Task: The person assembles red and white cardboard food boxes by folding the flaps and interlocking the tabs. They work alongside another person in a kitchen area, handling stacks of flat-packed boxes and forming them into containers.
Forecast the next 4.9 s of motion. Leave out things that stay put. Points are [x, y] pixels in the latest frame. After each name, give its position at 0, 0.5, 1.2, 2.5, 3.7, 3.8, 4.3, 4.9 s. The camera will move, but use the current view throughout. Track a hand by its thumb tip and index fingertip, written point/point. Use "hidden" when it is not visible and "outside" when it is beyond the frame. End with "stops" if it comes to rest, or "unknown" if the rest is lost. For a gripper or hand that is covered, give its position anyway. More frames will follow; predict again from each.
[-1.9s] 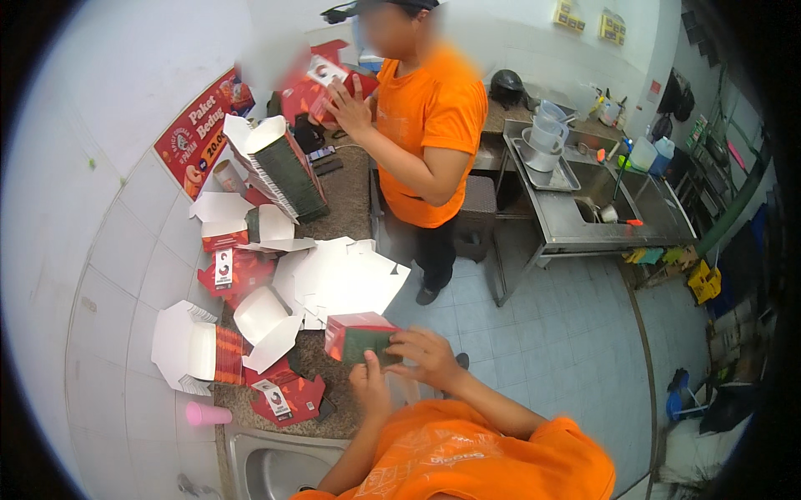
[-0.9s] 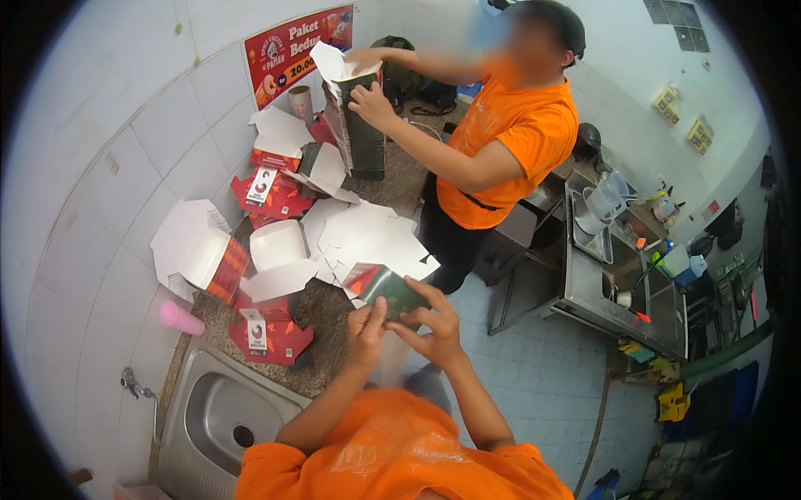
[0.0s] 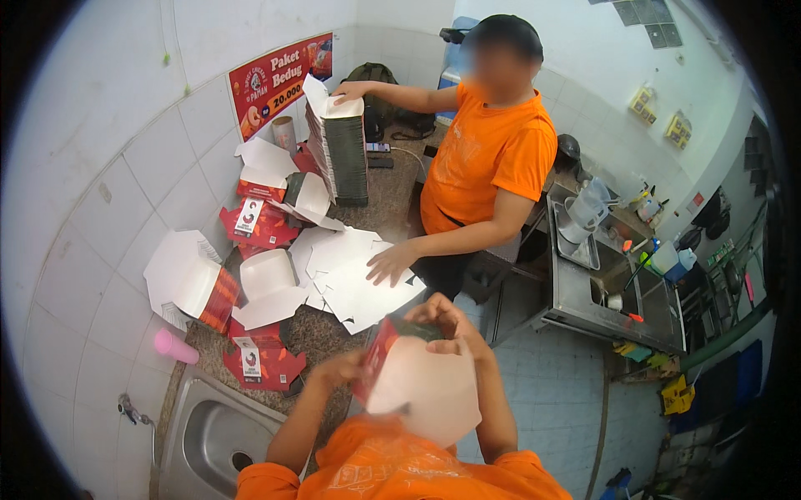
red and white cardboard food box: [413, 375] [414, 340] [411, 352] [410, 320] [395, 331] [399, 328] [398, 317] [405, 315]
left hand: [370, 373]/[385, 348] [389, 369]/[392, 347] [366, 346]/[395, 335] [392, 364]/[371, 317] [388, 367]/[373, 335] [401, 380]/[385, 345] [398, 369]/[388, 336] [409, 374]/[387, 332]
right hand: [427, 349]/[432, 319] [472, 341]/[464, 324] [439, 339]/[428, 340] [456, 338]/[454, 311] [442, 346]/[434, 325] [442, 338]/[436, 321] [442, 346]/[443, 319] [452, 335]/[457, 304]

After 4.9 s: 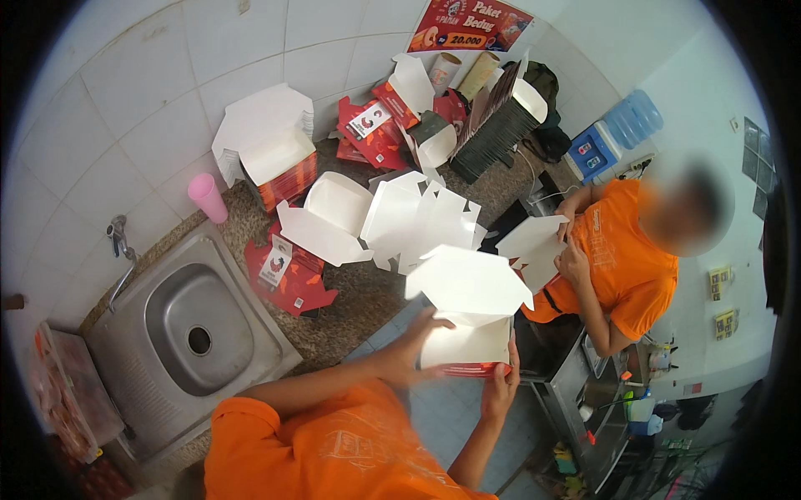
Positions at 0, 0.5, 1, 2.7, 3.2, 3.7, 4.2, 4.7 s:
red and white cardboard food box: [466, 317] [451, 313] [394, 111] [357, 143] stops
red and white cardboard food box: hidden hidden hidden [432, 277] [400, 282] [427, 232] [453, 224] [453, 345]
left hand: [441, 375]/[450, 326] [397, 350]/[384, 295] [381, 329]/[372, 298] [418, 293]/[411, 285] [422, 283]/[415, 275] [447, 271]/[449, 271] [469, 274]/[464, 266] [441, 339]/[441, 313]
right hand: [496, 363]/[513, 338] [482, 344]/[500, 309] [393, 198]/[438, 160] [452, 325]/[450, 294] [458, 318]/[463, 290] [457, 305]/[467, 278] [497, 289]/[484, 268] [468, 341]/[464, 325]

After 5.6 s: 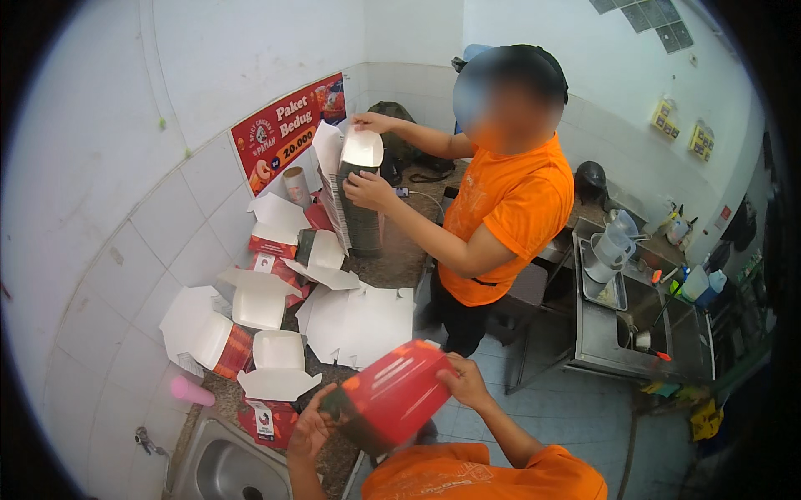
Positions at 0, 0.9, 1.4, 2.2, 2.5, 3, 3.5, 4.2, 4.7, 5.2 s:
red and white cardboard food box: [390, 395] [408, 421] [407, 415] [344, 380] [340, 369] [394, 399] [408, 392] [294, 363] [321, 349] [299, 363]
left hand: [331, 421]/[337, 390] [402, 430]/[408, 429] [391, 424]/[396, 425] [358, 371]/[370, 392] [359, 374]/[379, 385] [344, 404]/[345, 373] [370, 417]/[373, 398] [306, 403]/[302, 390] [324, 398]/[278, 368] [287, 405]/[261, 387]
right hand: [430, 379]/[427, 368] [402, 411]/[392, 402] [401, 408]/[393, 404] [382, 387]/[377, 371] [372, 379]/[374, 365] [388, 361]/[380, 347] [389, 351]/[373, 351] [380, 354]/[380, 326] [357, 373]/[356, 319] [333, 365]/[316, 342]

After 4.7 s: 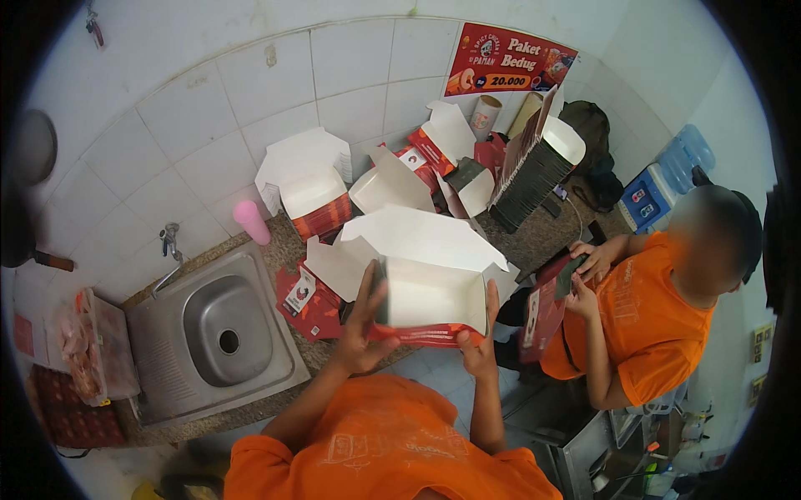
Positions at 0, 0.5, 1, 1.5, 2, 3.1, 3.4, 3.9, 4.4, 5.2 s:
red and white cardboard food box: [425, 285] [391, 280] [428, 147] stops
red and white cardboard food box: hidden hidden hidden [452, 281] [451, 275] [387, 268] [373, 266] [355, 293] [339, 285] [439, 336]
left hand: [401, 339]/[382, 280] [354, 314]/[337, 275] [369, 334]/[363, 304] [401, 349]/[408, 334] [407, 345]/[413, 335] [352, 287]/[324, 272] [393, 304]/[388, 288] [375, 286]/[374, 283] [378, 297]/[390, 293] [420, 358]/[420, 356]
right hand: [447, 338]/[482, 287] [430, 312]/[427, 277] [429, 259]/[443, 238] [420, 324]/[427, 299] [434, 300]/[439, 299] [452, 303]/[454, 298] [388, 344]/[395, 312] [419, 329]/[423, 299] [412, 323]/[413, 301] [480, 333]/[465, 324]

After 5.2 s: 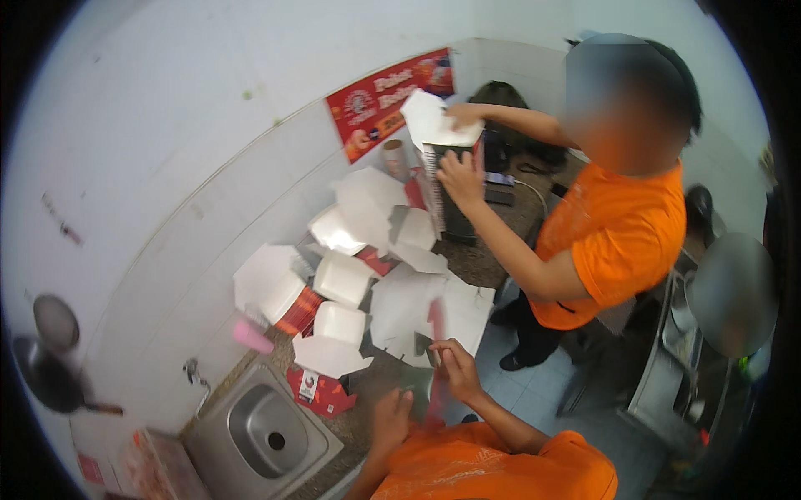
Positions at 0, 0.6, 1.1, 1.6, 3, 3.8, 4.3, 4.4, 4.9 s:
red and white cardboard food box: [419, 369] [444, 402] [446, 376] [442, 388] [390, 397] [376, 360] [389, 352] [394, 347] [469, 403]
left hand: [406, 393]/[410, 392] [432, 390]/[432, 366] [400, 371]/[412, 333] [428, 404]/[425, 395] [410, 397]/[416, 401] [391, 364]/[405, 372] [393, 366]/[415, 375] [390, 369]/[408, 375] [419, 417]/[422, 398]
right hand: [443, 352]/[429, 350] [446, 402]/[450, 382] [488, 377]/[495, 362] [469, 377]/[474, 360] [411, 387]/[404, 384] [412, 375]/[405, 357] [405, 373]/[409, 364] [407, 373]/[413, 361] [430, 374]/[411, 366]

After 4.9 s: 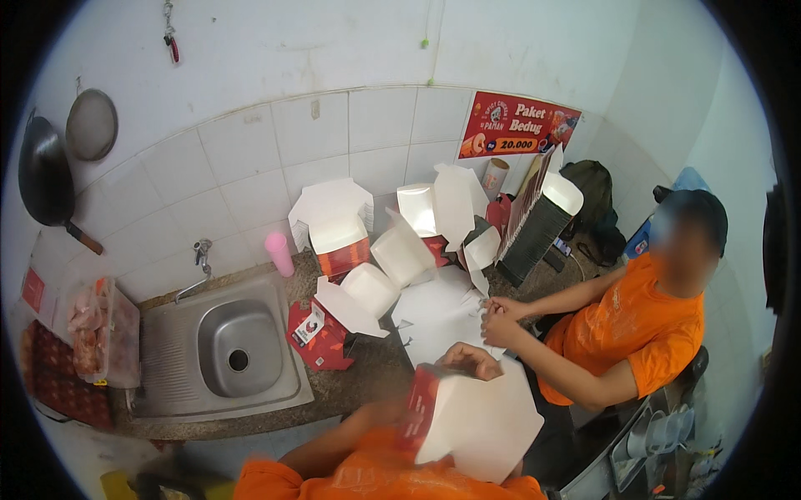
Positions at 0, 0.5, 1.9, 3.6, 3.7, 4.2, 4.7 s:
red and white cardboard food box: [466, 416] [399, 372] [398, 367] [487, 201] stops
red and white cardboard food box: hidden hidden hidden [457, 326] [458, 327] [420, 333] [417, 334]
left hand: [412, 408]/[419, 393] [362, 368]/[376, 352] [376, 382]/[370, 347] [403, 398]/[404, 379] [405, 397]/[407, 377] [418, 389]/[411, 372] [377, 372]/[373, 359]
right hand: [471, 374]/[453, 360] [436, 361]/[431, 354] [444, 393]/[440, 367] [445, 354]/[447, 354] [449, 349]/[450, 352] [426, 369]/[422, 369] [473, 365]/[480, 354]

